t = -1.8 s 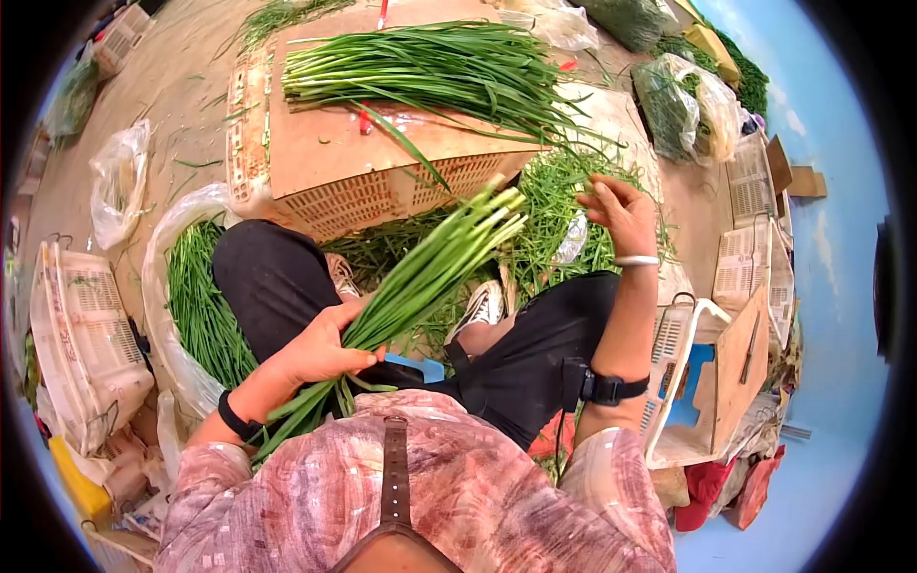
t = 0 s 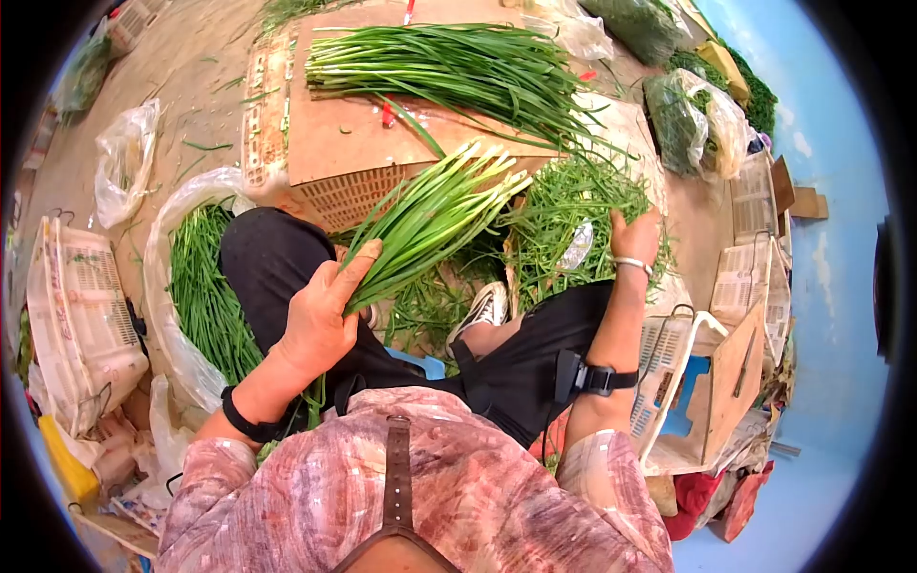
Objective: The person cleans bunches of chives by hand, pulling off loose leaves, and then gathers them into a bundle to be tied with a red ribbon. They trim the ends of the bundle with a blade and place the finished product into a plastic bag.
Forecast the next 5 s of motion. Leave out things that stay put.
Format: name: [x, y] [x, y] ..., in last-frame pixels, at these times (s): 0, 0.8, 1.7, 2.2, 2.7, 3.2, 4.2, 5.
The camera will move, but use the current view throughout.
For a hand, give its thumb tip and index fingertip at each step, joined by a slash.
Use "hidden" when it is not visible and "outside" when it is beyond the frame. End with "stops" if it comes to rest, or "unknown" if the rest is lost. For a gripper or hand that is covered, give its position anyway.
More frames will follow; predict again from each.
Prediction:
bunch of green chives: [398, 246] [466, 248] [481, 233] [437, 252] [441, 262] [457, 265] [393, 95] [363, 124]
left hand: [347, 303]/[375, 243] [401, 314]/[427, 268] [482, 187]/[535, 193] [444, 215]/[478, 222] [467, 233]/[486, 229] [484, 263]/[491, 258] [444, 157]/[442, 146] [379, 171]/[439, 150]
right hand: [620, 198]/[641, 196] [567, 173]/[545, 159] [570, 118]/[536, 107] [507, 199]/[522, 185] [576, 168]/[565, 170] [698, 180]/[694, 172] [468, 185]/[487, 162] [429, 210]/[450, 174]

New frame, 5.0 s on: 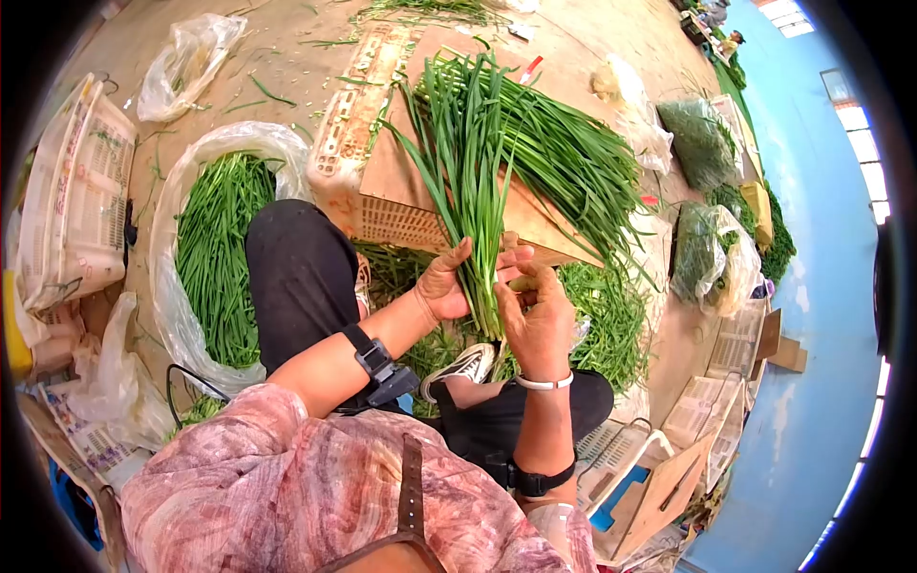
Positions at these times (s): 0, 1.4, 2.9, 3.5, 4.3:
left hand: [468, 235]/[520, 234] [481, 247]/[501, 242] [471, 240]/[507, 228] [457, 240]/[485, 239] [483, 261]/[501, 235]
right hand: [495, 287]/[524, 263] [491, 274]/[497, 271] [494, 268]/[497, 258] [477, 268]/[486, 251] [495, 261]/[509, 254]

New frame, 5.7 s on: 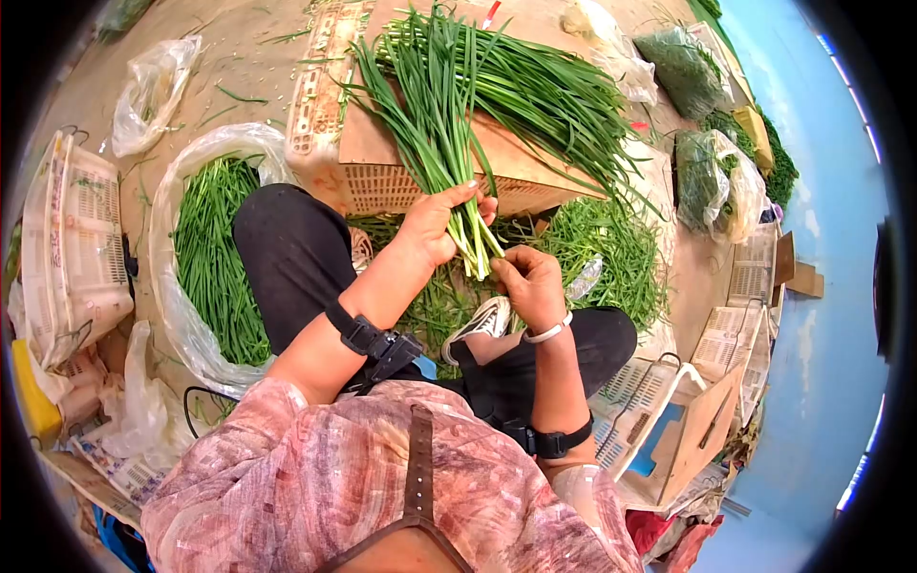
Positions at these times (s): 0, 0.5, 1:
bunch of green chives: [437, 140] [430, 131] [556, 47]
left hand: [470, 180]/[474, 188] [467, 191]/[466, 194] [470, 161]/[449, 113]
right hand: [492, 262]/[493, 260] [573, 281]/[589, 275] [451, 84]/[475, 58]

